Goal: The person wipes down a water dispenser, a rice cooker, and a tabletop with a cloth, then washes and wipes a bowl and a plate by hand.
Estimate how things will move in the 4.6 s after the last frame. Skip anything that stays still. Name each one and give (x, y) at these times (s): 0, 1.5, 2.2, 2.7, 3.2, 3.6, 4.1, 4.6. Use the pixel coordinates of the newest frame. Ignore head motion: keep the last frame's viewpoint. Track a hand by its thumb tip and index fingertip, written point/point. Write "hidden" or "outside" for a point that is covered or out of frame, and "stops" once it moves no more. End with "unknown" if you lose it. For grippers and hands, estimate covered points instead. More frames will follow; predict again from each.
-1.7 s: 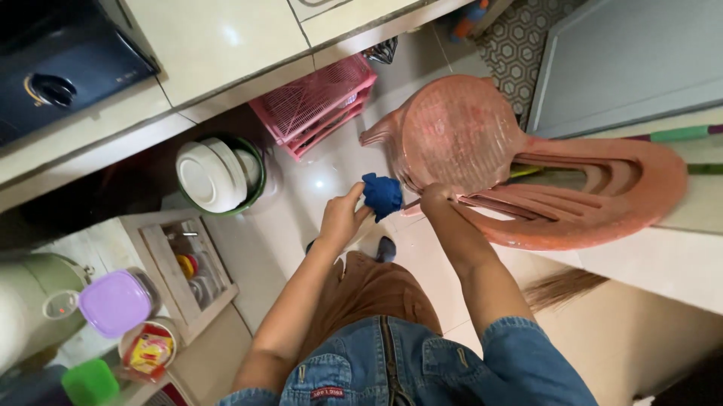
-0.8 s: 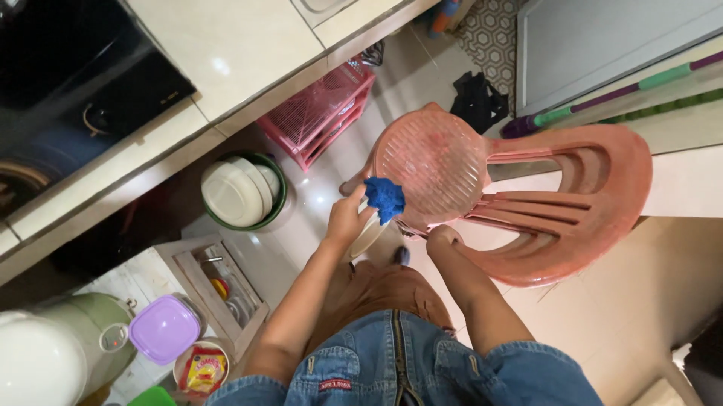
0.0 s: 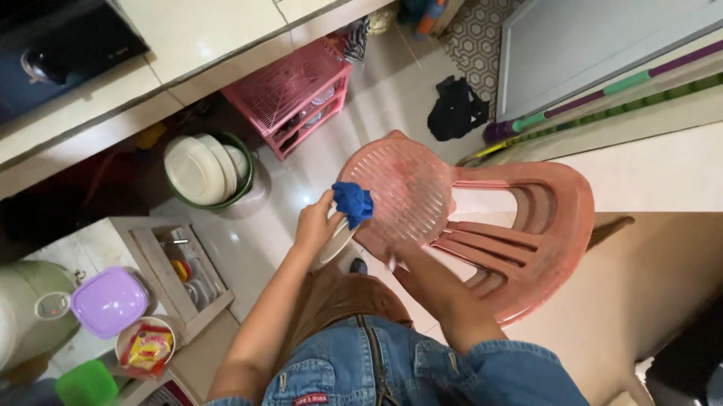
blue cloth: (352, 203) (241, 182) (281, 200) (298, 207) (305, 177) (316, 172) (321, 181) (326, 244)
cream plate: (334, 240) (268, 221) (311, 228) (323, 210) (296, 223) (302, 218) (311, 225) (317, 199)
left hand: (345, 211)/(336, 195) (230, 194)/(227, 185) (278, 242)/(288, 234) (290, 244)/(301, 233) (270, 267)/(280, 250) (278, 268)/(283, 260) (326, 264)/(306, 251) (341, 242)/(328, 234)
right hand: (367, 199)/(367, 192) (235, 190)/(230, 166) (281, 213)/(269, 198) (297, 211)/(287, 202) (296, 178)/(289, 170) (310, 169)/(308, 166) (326, 188)/(310, 171) (335, 249)/(317, 248)

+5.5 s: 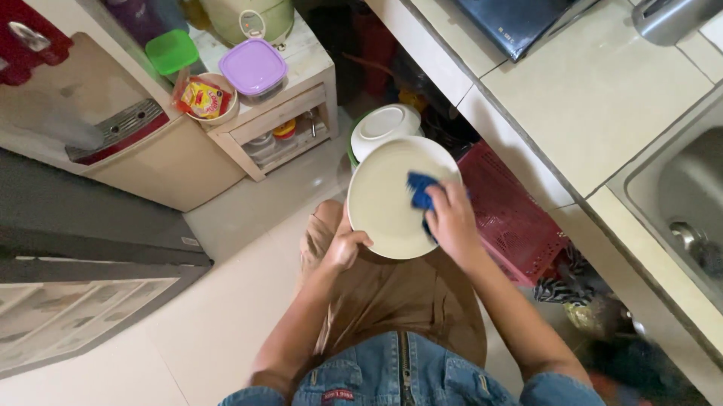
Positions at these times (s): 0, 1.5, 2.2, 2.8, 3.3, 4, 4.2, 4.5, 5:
blue cloth: (423, 192) (426, 255) (477, 251) (465, 233) (453, 231) (389, 171) (388, 170) (381, 166) (407, 217)
cream plate: (402, 197) (377, 185) (484, 211) (474, 202) (477, 194) (485, 209) stops
cream plate: (383, 126) (383, 126) (383, 126) (383, 126) (383, 126) (383, 126) (384, 135) (380, 133) (380, 160)
left hand: (367, 242)/(362, 193) (348, 202)/(341, 188) (362, 225)/(357, 206) (315, 195)/(307, 184) (367, 191)/(369, 181) (356, 200)/(360, 189) (357, 199)/(360, 189) (357, 198)/(360, 189) (337, 185)/(350, 178)
right hand: (430, 210)/(430, 189) (422, 233)/(424, 234) (493, 224)/(483, 230) (475, 201)/(463, 213) (447, 201)/(443, 210) (392, 137)/(394, 139) (392, 138)/(394, 142) (386, 133)/(391, 135) (412, 181)/(408, 169)

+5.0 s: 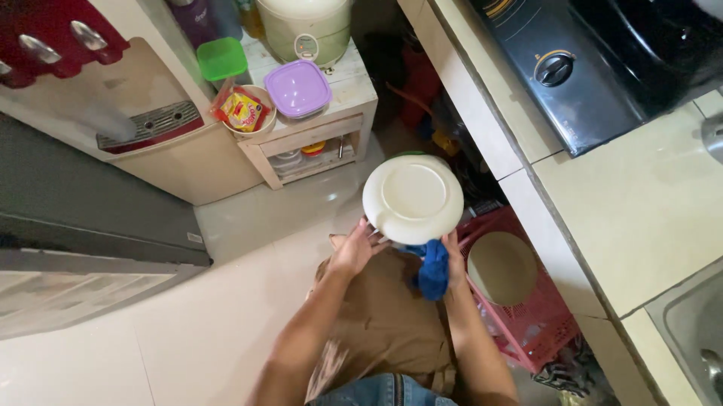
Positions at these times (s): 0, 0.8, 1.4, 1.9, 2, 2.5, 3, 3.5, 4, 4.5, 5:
blue cloth: (432, 268) (436, 283) (413, 307) (398, 322) (422, 318) (431, 325) (417, 323) (395, 330) (505, 311) (482, 383) (484, 290)
cream plate: (412, 198) (430, 298) (454, 322) (452, 314) (449, 319) (414, 251) (408, 240) (426, 257) (435, 277) (436, 297) (448, 298)
left hand: (363, 220)/(377, 213) (397, 317)/(408, 286) (408, 337)/(416, 295) (417, 328)/(426, 297) (415, 338)/(424, 302) (354, 268)/(376, 250) (350, 269)/(378, 249) (357, 273)/(388, 261) (359, 275)/(361, 248) (374, 304)/(380, 256) (393, 335)/(412, 291)
right hand: (444, 232)/(441, 217) (421, 285)/(439, 254) (396, 331)/(400, 312) (385, 349)/(390, 334) (418, 325)/(425, 308) (422, 350)/(429, 325) (406, 341)/(409, 328) (392, 351)/(392, 333) (536, 271)/(524, 262) (474, 360)/(479, 345) (480, 277)/(496, 262)

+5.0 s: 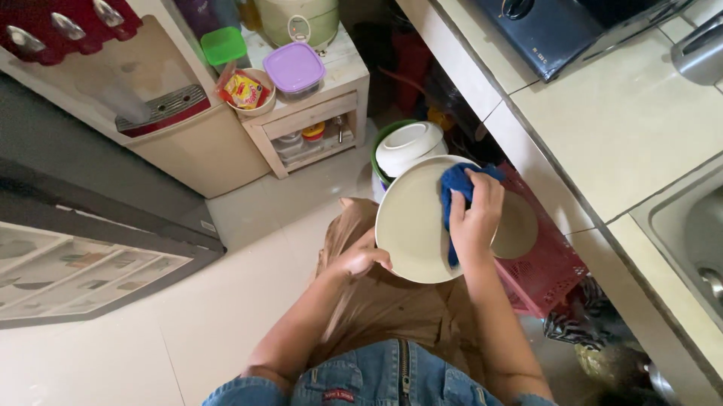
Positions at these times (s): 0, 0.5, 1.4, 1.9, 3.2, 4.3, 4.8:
blue cloth: (459, 197) (410, 221) (391, 230) (459, 218) (499, 291) (477, 226) (660, 244)
cream plate: (432, 219) (448, 235) (436, 213) (428, 203) (501, 224) (539, 210) (539, 210)
left hand: (387, 262)/(402, 227) (390, 266)/(402, 240) (383, 252)/(392, 224) (390, 251)/(395, 214) (411, 209)/(436, 217) (459, 228)/(470, 245) (667, 271)/(672, 251)
right hand: (455, 188)/(467, 170) (412, 224)/(406, 203) (398, 252)/(385, 233) (465, 224)/(467, 205) (516, 251)/(508, 253) (488, 236)/(490, 225) outside/(708, 230)

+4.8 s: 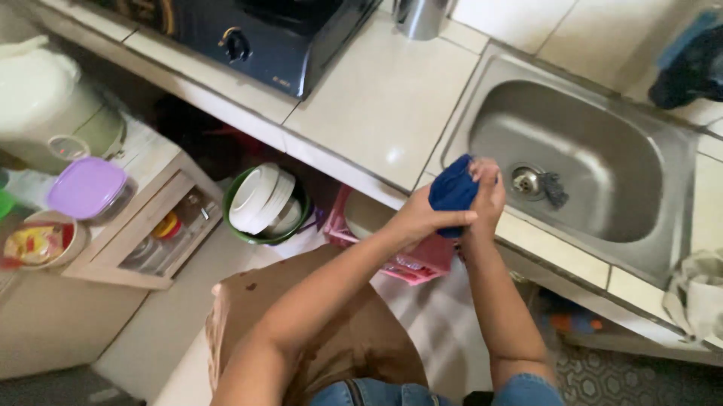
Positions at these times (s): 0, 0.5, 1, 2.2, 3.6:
blue cloth: (453, 194) (529, 169) (552, 157) (523, 159) (519, 141)
left hand: (465, 215)/(466, 194) (547, 175)/(543, 167) (538, 183)/(527, 169) (514, 165)/(515, 162) (506, 144)/(495, 139)
right hand: (494, 165)/(475, 167) (565, 124)/(552, 128) (592, 107)/(569, 143) (541, 119)/(531, 137) (577, 108)/(535, 118)

